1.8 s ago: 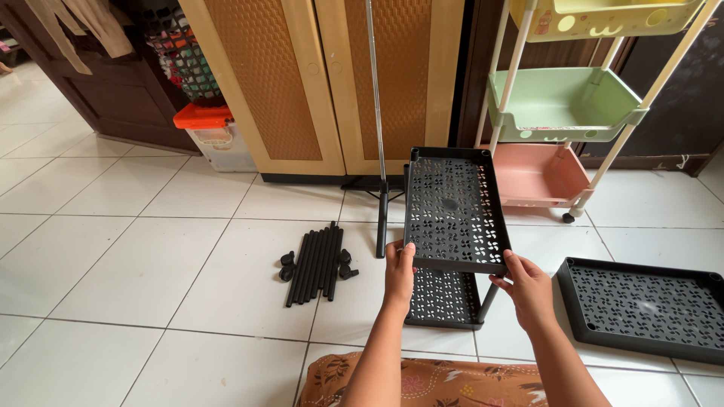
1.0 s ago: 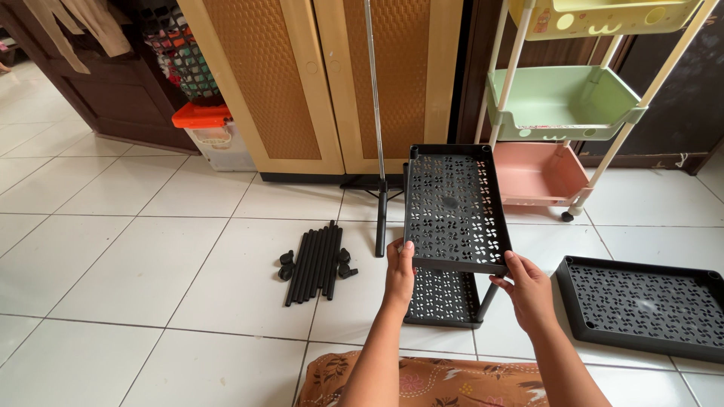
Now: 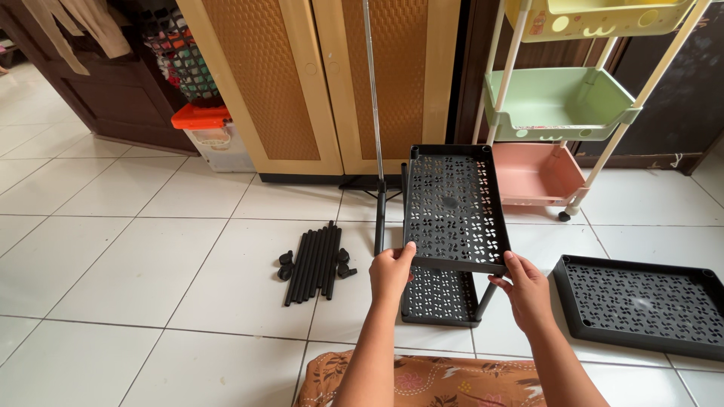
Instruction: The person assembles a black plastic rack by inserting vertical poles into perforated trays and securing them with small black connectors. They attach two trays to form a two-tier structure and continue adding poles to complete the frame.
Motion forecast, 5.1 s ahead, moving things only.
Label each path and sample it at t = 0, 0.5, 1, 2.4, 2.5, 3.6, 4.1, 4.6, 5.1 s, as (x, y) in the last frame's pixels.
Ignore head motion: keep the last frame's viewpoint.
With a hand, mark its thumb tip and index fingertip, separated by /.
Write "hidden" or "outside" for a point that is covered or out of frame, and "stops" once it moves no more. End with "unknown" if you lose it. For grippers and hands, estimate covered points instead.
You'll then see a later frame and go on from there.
left hand: (413, 244)/(411, 258) (413, 245)/(411, 261) (412, 244)/(412, 259) (403, 266)/(407, 258) (404, 266)/(407, 258) (403, 248)/(409, 261) stops
right hand: (511, 255)/(498, 253) (511, 255)/(499, 254) (511, 256)/(500, 254) (511, 258)/(499, 255) (511, 257)/(499, 255) (511, 257)/(498, 256) (512, 258)/(500, 255) (509, 254)/(497, 254) (408, 270)/(408, 246)

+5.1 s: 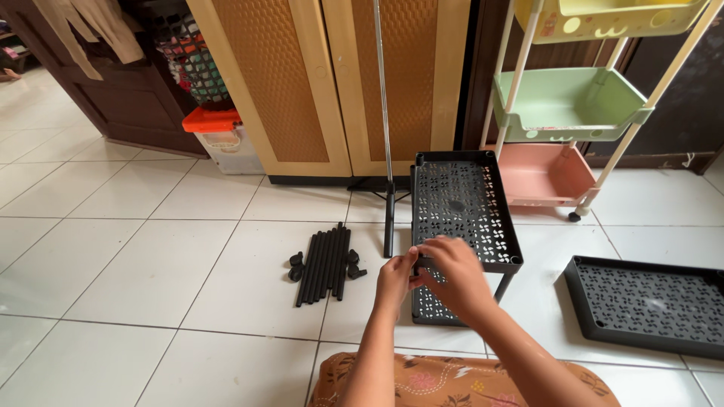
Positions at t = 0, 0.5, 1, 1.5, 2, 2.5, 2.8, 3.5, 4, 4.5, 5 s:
black perforated tray with upright poles: (437, 303) (424, 304) (421, 308) (431, 302) (458, 298) (433, 289) (435, 291) (453, 295) (452, 295) (453, 295) (438, 300)
left hand: (412, 249)/(420, 263) (414, 249)/(420, 268) (416, 255)/(425, 271) (415, 255)/(417, 251) (434, 240)/(430, 229) (500, 271)/(507, 260) (477, 256)/(487, 250) (403, 221)/(406, 248) (401, 227)/(407, 254) (400, 227)/(408, 252) (503, 267)/(484, 258)
right hand: (423, 270)/(422, 246) (417, 274)/(408, 250) (422, 273)/(411, 255) (444, 262)/(444, 234) (521, 261)/(497, 266) (512, 266)/(493, 264) (513, 263)/(494, 267) (506, 261)/(493, 270) (503, 263)/(493, 272) (502, 263)/(492, 273) (511, 267)/(493, 268)

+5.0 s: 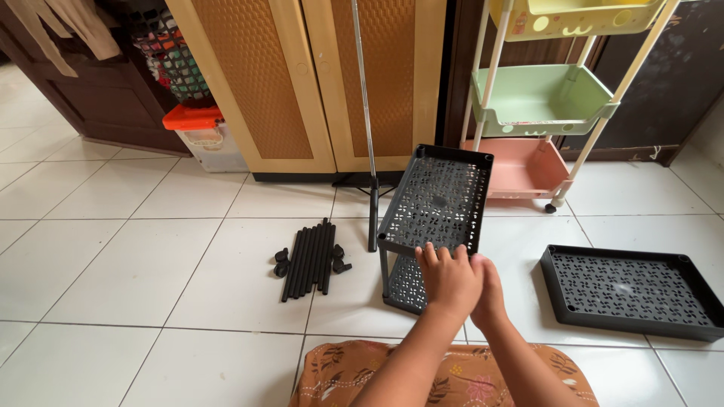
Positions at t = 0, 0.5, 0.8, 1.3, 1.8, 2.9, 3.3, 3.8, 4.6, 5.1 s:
black perforated plastic tray: (439, 201) (454, 204) (464, 204) (461, 203) (452, 205) (437, 201) stops
black perforated tray with upright poles: (412, 284) (452, 275) (456, 268) (461, 270) (422, 264) (432, 282) (432, 282) (431, 282) (416, 291) (414, 294)
left hand: (477, 255)/(459, 247) (443, 269)/(449, 256) (402, 239)/(410, 234) (429, 248)/(424, 227) (457, 254)/(429, 241) (398, 254)/(400, 233) (400, 254)/(402, 235) (399, 257)/(405, 237) (399, 254)/(385, 234) (395, 257)/(392, 240)
right hand: (486, 256)/(470, 258) (508, 257)/(505, 251) (550, 254)/(588, 235) (530, 244)/(544, 225) (454, 283)/(473, 257) (480, 259)/(479, 238) (481, 262)/(479, 237) (483, 261)/(480, 237) (399, 255)/(403, 236) (394, 252)/(400, 238)

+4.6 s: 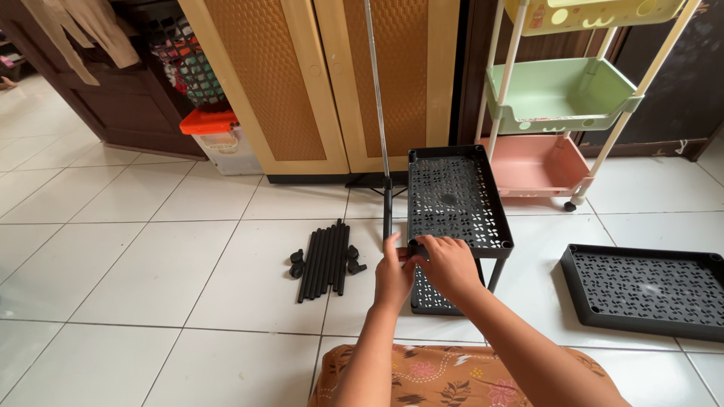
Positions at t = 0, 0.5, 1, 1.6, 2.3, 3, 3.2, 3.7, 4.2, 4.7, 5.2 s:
black perforated tray with upright poles: (432, 294) (430, 296) (431, 297) (430, 282) (421, 281) stops
left hand: (414, 255)/(400, 236) (410, 259)/(407, 241) (410, 259)/(407, 245) (400, 251)/(395, 243) (495, 265)/(482, 249) (492, 258)/(483, 253) (490, 254)/(481, 248) (493, 257)/(482, 249) (488, 258)/(480, 249) stops
right hand: (415, 257)/(419, 238) (410, 254)/(416, 239) (410, 257)/(416, 244) (446, 251)/(477, 217) (483, 273)/(484, 264) (483, 275)/(481, 266) (479, 275)/(477, 269) (479, 270)/(475, 267) (476, 270)/(475, 264) (477, 271)/(473, 269) (477, 271)/(474, 271)

